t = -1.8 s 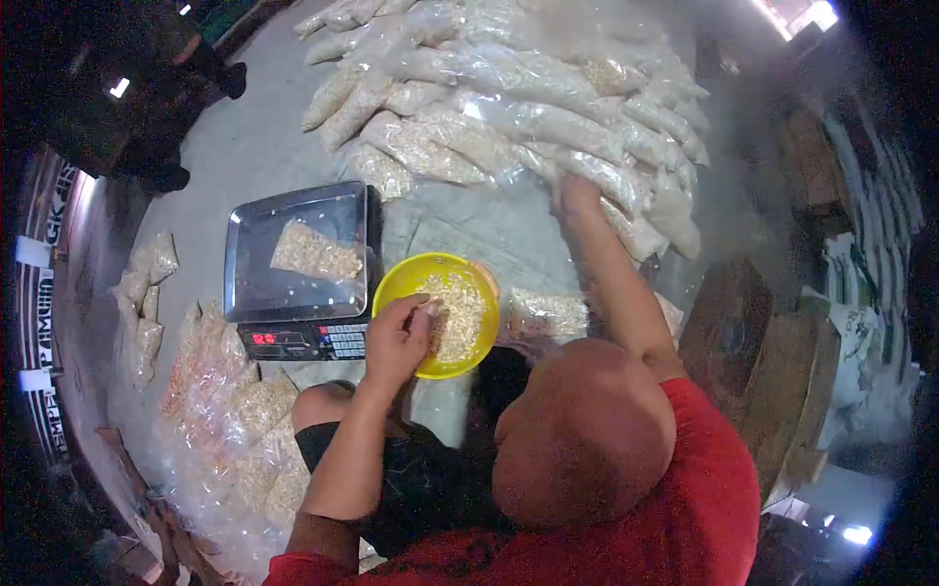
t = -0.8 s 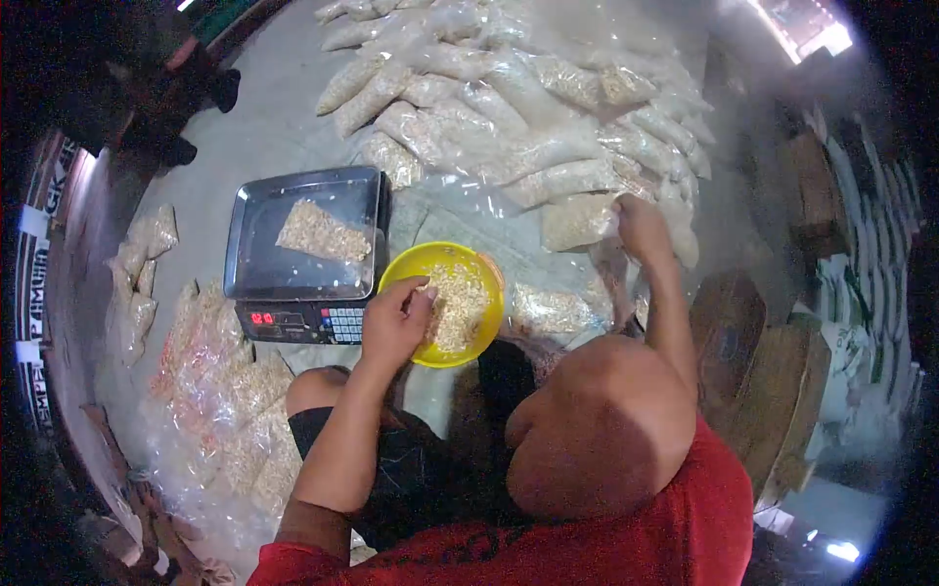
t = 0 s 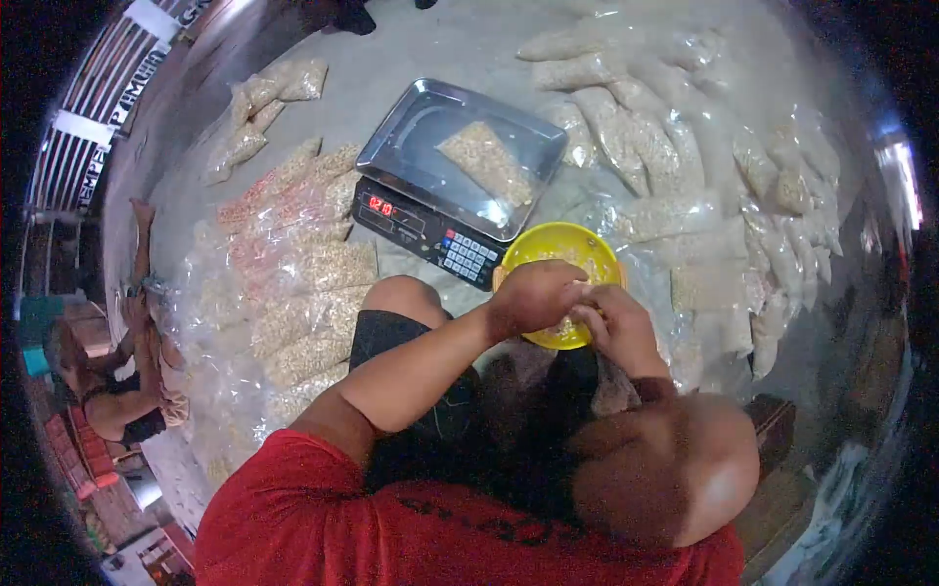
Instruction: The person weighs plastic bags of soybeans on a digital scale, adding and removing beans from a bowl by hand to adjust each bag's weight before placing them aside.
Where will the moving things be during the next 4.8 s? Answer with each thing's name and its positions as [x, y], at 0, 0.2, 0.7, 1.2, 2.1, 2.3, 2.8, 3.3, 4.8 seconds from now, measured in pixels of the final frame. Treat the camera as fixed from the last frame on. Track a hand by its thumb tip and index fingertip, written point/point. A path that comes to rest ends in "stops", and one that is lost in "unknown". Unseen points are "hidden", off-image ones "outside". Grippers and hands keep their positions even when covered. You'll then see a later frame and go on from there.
small clear bag of soybeans: [487, 163] [487, 163] [476, 154] [476, 154] [328, 307] [345, 349] [324, 374] [315, 333] [315, 333]
medium clear bag of soybeans: [710, 286] [710, 286] [708, 287] [705, 287] [704, 287] [705, 286] [702, 293] [723, 302] [490, 167]
left hand: [581, 300]/[581, 284] [555, 255]/[560, 233] [518, 217]/[519, 180] [496, 208]/[516, 186] [298, 276]/[307, 271] [324, 327]/[327, 321] [421, 339]/[417, 302] [381, 301]/[375, 270] [508, 350]/[504, 337]
right hand: [585, 311]/[586, 296] [668, 278]/[683, 264] [737, 292]/[756, 294] [741, 277]/[750, 282] [739, 271]/[742, 276] [737, 272]/[739, 274] [731, 269]/[734, 272] [759, 283]/[756, 285] [565, 294]/[573, 277]

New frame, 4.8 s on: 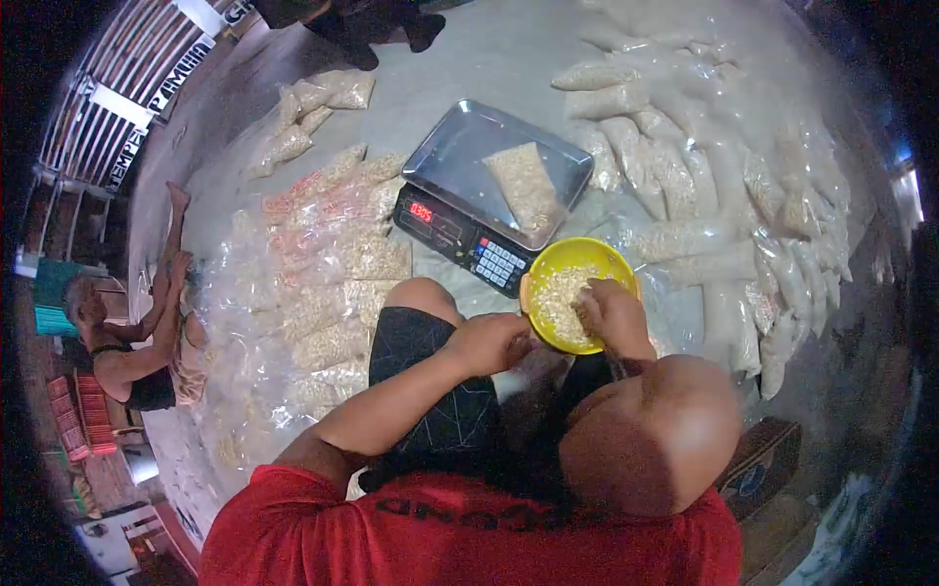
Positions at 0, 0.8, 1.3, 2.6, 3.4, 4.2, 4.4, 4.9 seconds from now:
medium clear bag of soybeans: [524, 186] [524, 186] [521, 181] [407, 257] hidden hidden hidden hidden
long clear bag of soybeans: [707, 267] [707, 267] [707, 267] [711, 267] [546, 154] [506, 171] [506, 171] [513, 174]
left hand: [530, 346]/[528, 335] [537, 240]/[520, 211] [523, 206]/[534, 190] [417, 244]/[407, 227] [452, 287]/[437, 280] [464, 285]/[449, 285] [467, 289]/[454, 281] [571, 248]/[568, 240]
right hand: [584, 300]/[593, 287] [582, 288]/[585, 276] [629, 319]/[633, 308] [660, 294]/[670, 286] [631, 104]/[625, 112] [579, 292]/[586, 275] [578, 298]/[584, 278] [577, 287]/[580, 273]

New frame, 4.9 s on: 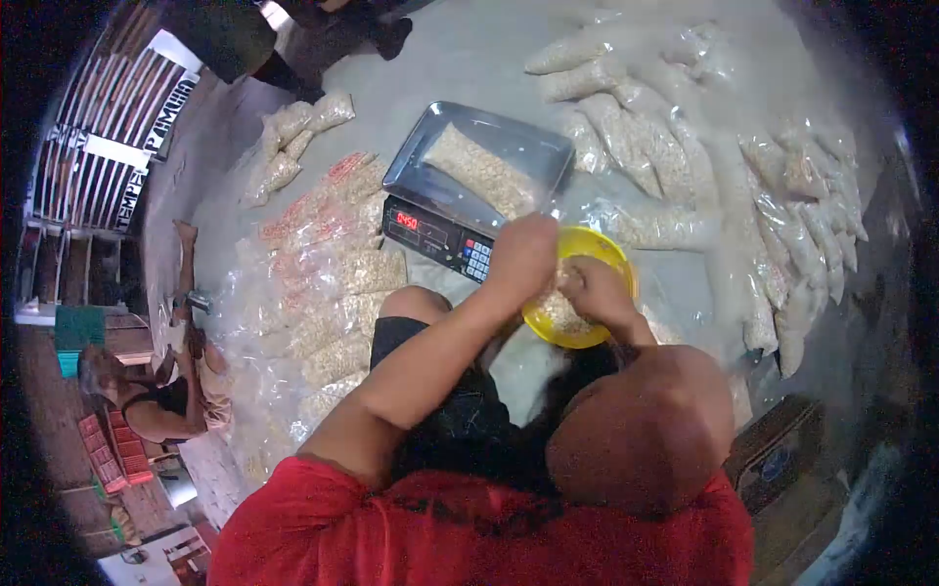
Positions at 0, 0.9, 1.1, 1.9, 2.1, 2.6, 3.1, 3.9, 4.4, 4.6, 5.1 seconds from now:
long clear bag of soybeans: [483, 173] [447, 175] [356, 293] [350, 400] hidden hidden hidden hidden hidden hidden hidden
long clear bag of soybeans: [662, 227] hidden hidden [668, 230] [679, 229] [678, 200] [482, 153] [486, 179] stops
left hand: [551, 241]/[547, 233] [450, 204]/[457, 191] [298, 299]/[311, 290] [317, 407]/[298, 406] [427, 363]/[383, 329] [427, 351]/[382, 319] [409, 354]/[368, 323] [458, 357]/[434, 314] [554, 242]/[545, 231] [548, 248]/[543, 245] [546, 240]/[544, 235]
right hand: [564, 281]/[568, 265] [605, 279]/[607, 262] [597, 280]/[598, 269] [684, 248]/[698, 241] [622, 221]/[631, 198] [692, 153]/[703, 149] [548, 145]/[545, 155] [567, 300]/[567, 281] [559, 278]/[561, 260] [557, 302]/[553, 297] [578, 262]/[565, 258]

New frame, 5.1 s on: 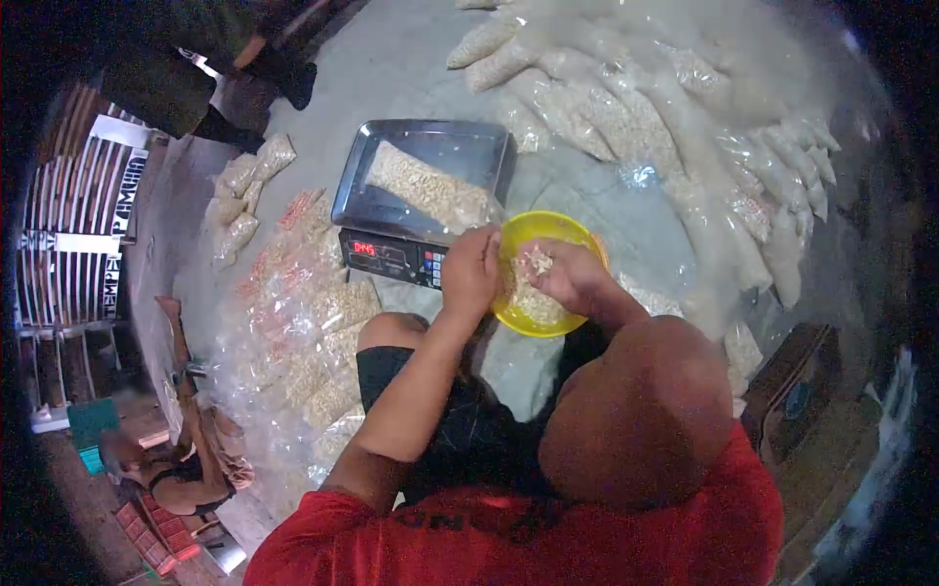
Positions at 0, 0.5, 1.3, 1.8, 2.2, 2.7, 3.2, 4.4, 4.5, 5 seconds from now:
left hand: [495, 236]/[494, 230] [472, 219]/[472, 214] [427, 214]/[425, 202] [463, 346]/[458, 323] [519, 369]/[512, 357] [549, 389]/[530, 381] [532, 382]/[510, 380] [533, 365]/[516, 364] [533, 370]/[521, 363] [528, 369]/[533, 364]
right hand: [537, 249]/[523, 247] [484, 222]/[482, 215] [531, 287]/[535, 273] [526, 306]/[530, 280] [550, 331]/[547, 296] [544, 346]/[527, 308] [550, 303]/[539, 296] [532, 276]/[536, 265] [533, 282]/[538, 276] [543, 293]/[537, 283]

